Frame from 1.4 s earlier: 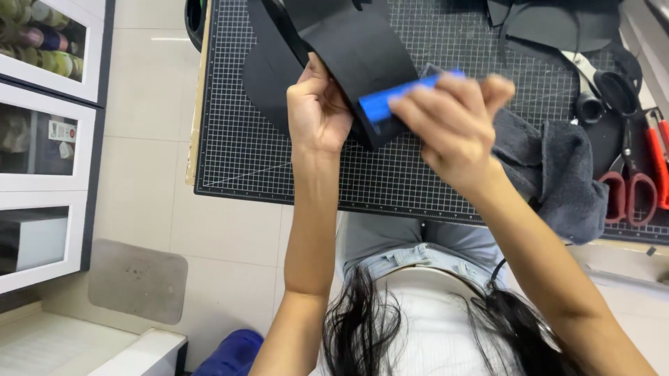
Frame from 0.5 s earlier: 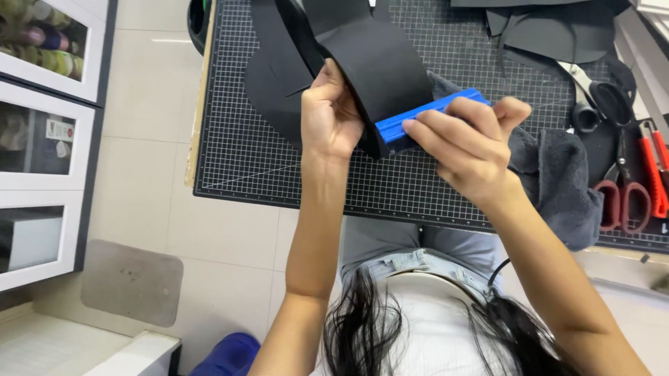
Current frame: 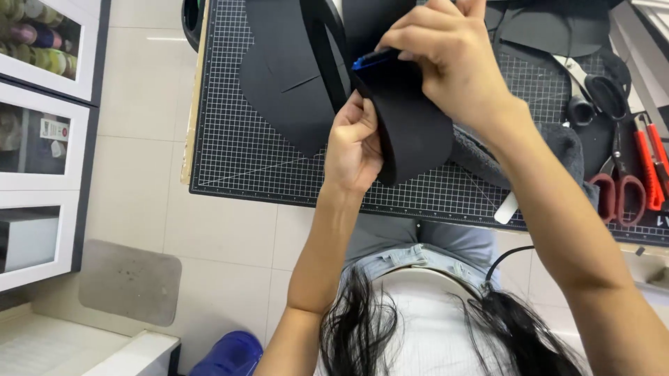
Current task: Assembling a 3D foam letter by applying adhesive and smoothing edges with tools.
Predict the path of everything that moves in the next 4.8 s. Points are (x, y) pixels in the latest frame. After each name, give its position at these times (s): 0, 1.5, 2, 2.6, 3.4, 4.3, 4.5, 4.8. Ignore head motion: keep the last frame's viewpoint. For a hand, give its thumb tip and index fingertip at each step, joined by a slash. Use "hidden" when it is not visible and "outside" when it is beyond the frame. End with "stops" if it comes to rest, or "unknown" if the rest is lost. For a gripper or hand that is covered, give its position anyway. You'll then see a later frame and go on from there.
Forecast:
black heart-shaped frame with paper strip: (382, 89) (374, 102) (370, 101) (371, 99) (372, 97) (374, 92) stops
blue squeegee with black felt edge: (392, 56) (396, 58) (386, 67) (386, 76) (415, 129) (419, 115) (418, 120) (416, 151)
left hand: (375, 100)/(381, 89) (357, 82)/(367, 80) (357, 85)/(367, 81) (357, 100)/(366, 94) (359, 92)/(374, 83) (367, 88)/(384, 80) (368, 88)/(384, 78) (364, 85)/(379, 81)
right hand: (417, 45)/(384, 56) (394, 51)/(375, 27) (394, 63)/(370, 49) (388, 71)/(371, 54) (419, 133)/(403, 133) (424, 115)/(415, 115) (424, 116)/(414, 120) (414, 155)/(403, 155)

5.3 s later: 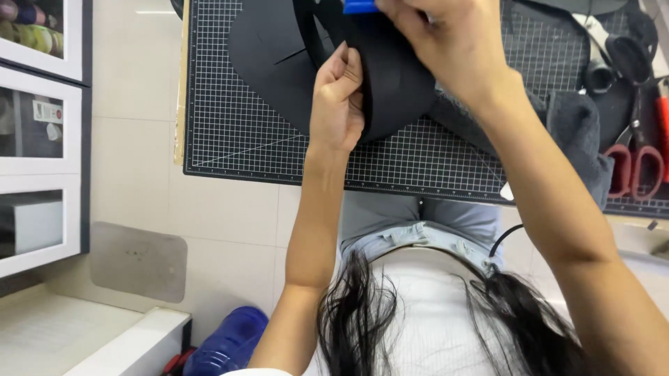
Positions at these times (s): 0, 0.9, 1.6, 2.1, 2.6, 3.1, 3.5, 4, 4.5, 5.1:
black heart-shaped frame with paper strip: (374, 57) (336, 48) (339, 69) (365, 90) (347, 103) (353, 114) (357, 112) (358, 110) (377, 83) (394, 87)
blue squeegee with black felt edge: (418, 131) (420, 151) (436, 116) (452, 46) (504, 59) (465, 149) (462, 153) (461, 145) (484, 181) (430, 108)
left hand: (360, 55)/(353, 68) outside (303, 78)/(319, 63) (324, 152)/(351, 131) (394, 152)/(365, 117) (412, 168)/(386, 143) (419, 167)/(392, 139) (419, 167)/(393, 139) (392, 159)/(390, 115) (392, 161)/(396, 122)

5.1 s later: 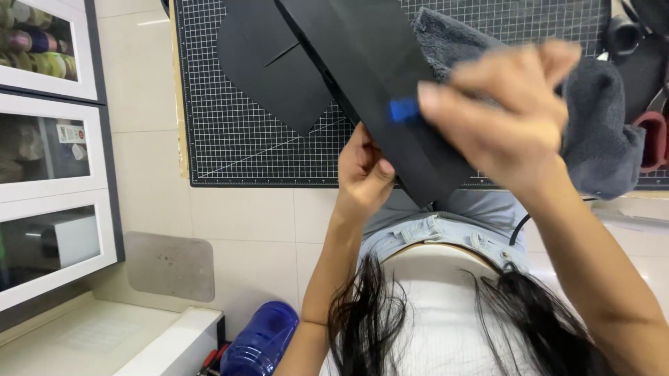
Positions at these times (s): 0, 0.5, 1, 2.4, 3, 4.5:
black heart-shaped frame with paper strip: (382, 84) (386, 86) (400, 87) (412, 85) (419, 86) (420, 90)
blue squeegee with black felt edge: (416, 108) (439, 154) (431, 77) (452, 209) (455, 139) (458, 195)
left hand: (386, 164)/(389, 119) (387, 160)/(399, 108) (396, 164)/(414, 115) (393, 126)/(410, 86) (408, 120)/(427, 82) (408, 121)/(421, 78)
right hand: (441, 104)/(424, 102) (458, 139)/(441, 142) (442, 71)/(441, 55) (457, 220)/(430, 216) (464, 133)/(461, 137) (471, 191)/(458, 199)

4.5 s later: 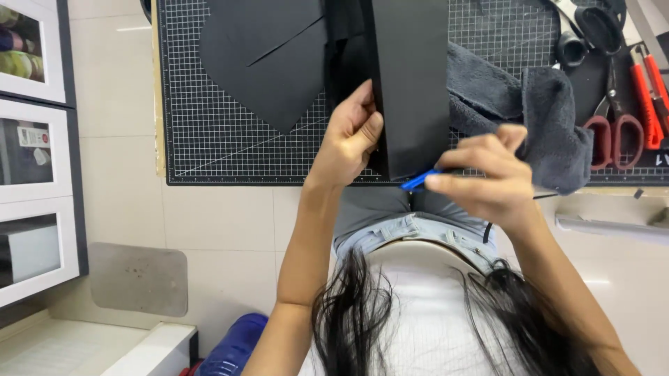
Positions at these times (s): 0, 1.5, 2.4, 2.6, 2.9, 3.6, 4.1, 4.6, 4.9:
black heart-shaped frame with paper strip: (395, 81) (345, 72) (353, 70) (353, 69) (356, 68) (376, 95) (392, 80) (396, 119) (388, 103)
blue squeegee with black felt edge: (431, 179) (457, 129) (451, 125) (457, 122) (448, 135) (369, 43) (411, 123) (456, 186) (439, 178)
left hand: (385, 110)/(396, 71) (388, 124)/(382, 99) (390, 125)/(385, 98) (392, 125)/(388, 101) (391, 124)/(386, 94) (371, 159)/(385, 127) (384, 161)/(399, 124) (362, 130)/(381, 114) (378, 151)/(396, 122)
right hand: (443, 175)/(431, 182) (454, 137)/(472, 122) (454, 127)/(467, 115) (455, 128)/(472, 113) (451, 133)/(469, 117) (378, 51)/(371, 39) (422, 133)/(409, 130) (464, 201)/(446, 209) (447, 184)/(437, 193)

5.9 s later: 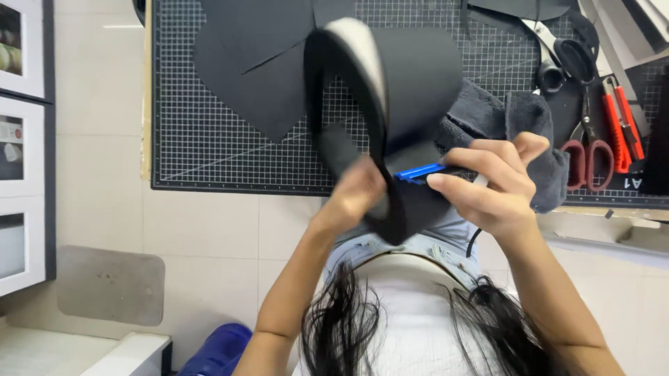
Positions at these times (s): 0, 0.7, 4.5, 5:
black heart-shaped frame with paper strip: (382, 120) (402, 117) (349, 80) (337, 81)
blue squeegee with black felt edge: (431, 172) (412, 161) (536, 56) (536, 56)
left hand: (379, 180)/(388, 181) (373, 149)/(384, 140) unknown
right hand: (441, 186)/(428, 185) (437, 165)/(424, 164) outside outside

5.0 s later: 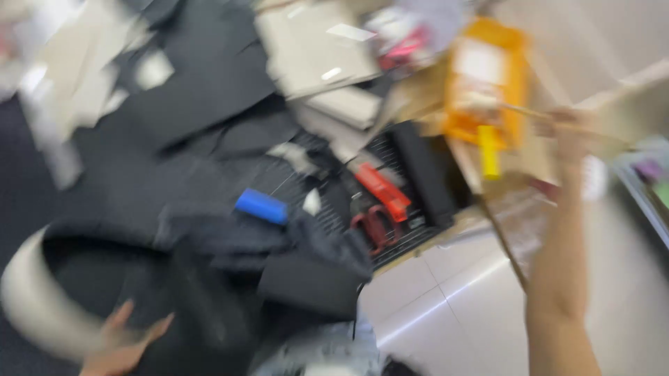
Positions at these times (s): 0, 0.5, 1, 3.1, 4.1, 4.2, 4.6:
black heart-shaped frame with paper strip: (120, 303) (194, 306) (151, 346) (178, 332) (47, 369) (55, 368) (128, 348)
wooden-handled glue brush: (559, 122) (465, 185) (270, 315) hidden hidden hidden hidden
left hand: (136, 316)/(172, 327) (223, 343)/(209, 357) outside outside outside outside outside

